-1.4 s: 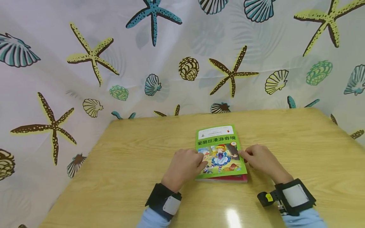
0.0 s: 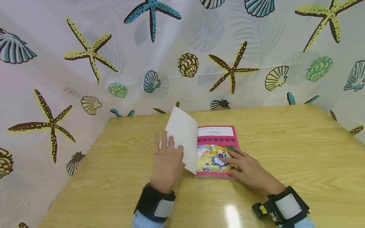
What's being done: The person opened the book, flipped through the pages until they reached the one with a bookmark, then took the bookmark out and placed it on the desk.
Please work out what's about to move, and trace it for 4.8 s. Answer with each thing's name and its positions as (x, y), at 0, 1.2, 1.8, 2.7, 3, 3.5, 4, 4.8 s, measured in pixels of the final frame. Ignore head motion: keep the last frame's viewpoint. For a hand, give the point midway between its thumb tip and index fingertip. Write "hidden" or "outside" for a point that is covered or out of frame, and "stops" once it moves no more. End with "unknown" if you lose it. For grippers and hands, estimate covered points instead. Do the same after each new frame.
left hand: (186, 155) (187, 170) (189, 169) (189, 168) (189, 168) (185, 165) (190, 145) (191, 165)
right hand: (223, 162) (234, 159) (235, 160) (241, 150) (226, 142) (199, 173) (200, 173) (241, 153)

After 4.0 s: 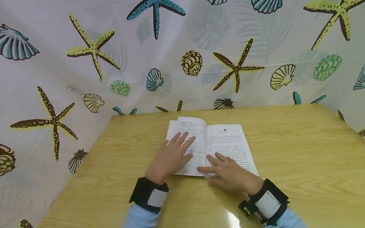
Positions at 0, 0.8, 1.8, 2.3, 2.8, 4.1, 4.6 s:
left hand: (193, 144) (194, 165) (194, 164) (195, 165) (190, 149) (200, 160) (200, 161)
right hand: (203, 173) (245, 153) (245, 149) (215, 157) (209, 168) (215, 162) (235, 154)

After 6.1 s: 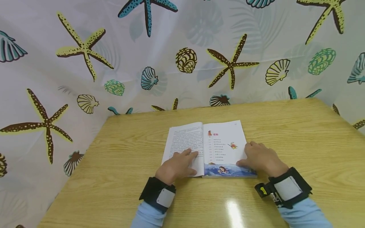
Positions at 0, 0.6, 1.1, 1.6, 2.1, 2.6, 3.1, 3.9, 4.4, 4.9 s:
left hand: (197, 161) (197, 161) (199, 160) (172, 127) (195, 156) (195, 159) (196, 159) (191, 162) stops
right hand: (241, 154) (226, 144) (204, 171) (204, 170) (205, 170) (205, 170) (233, 152) (241, 151) (241, 152) (241, 147)

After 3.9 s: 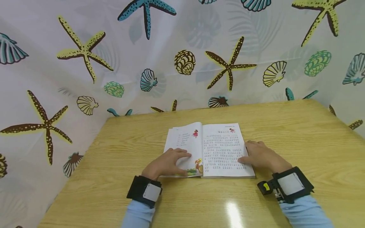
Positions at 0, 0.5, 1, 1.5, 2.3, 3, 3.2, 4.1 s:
left hand: (190, 163) (189, 163) (189, 162) (189, 162) (182, 134) (188, 162) stops
right hand: (239, 151) (239, 152) (239, 147) (230, 140) (202, 171) stops

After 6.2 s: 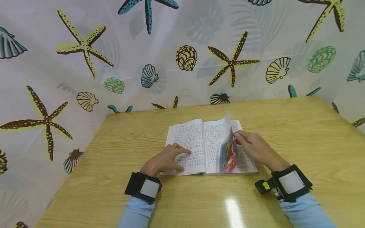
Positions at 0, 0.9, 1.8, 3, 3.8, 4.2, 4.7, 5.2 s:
left hand: (188, 159) (183, 141) (188, 157) (189, 157) unknown
right hand: (233, 138) (203, 168) (203, 168) (234, 146) (239, 141) (231, 138) (205, 163) unknown

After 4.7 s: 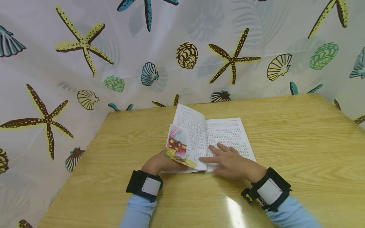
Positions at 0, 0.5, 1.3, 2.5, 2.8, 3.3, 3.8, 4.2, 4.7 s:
left hand: (191, 155) (187, 138) (189, 154) unknown

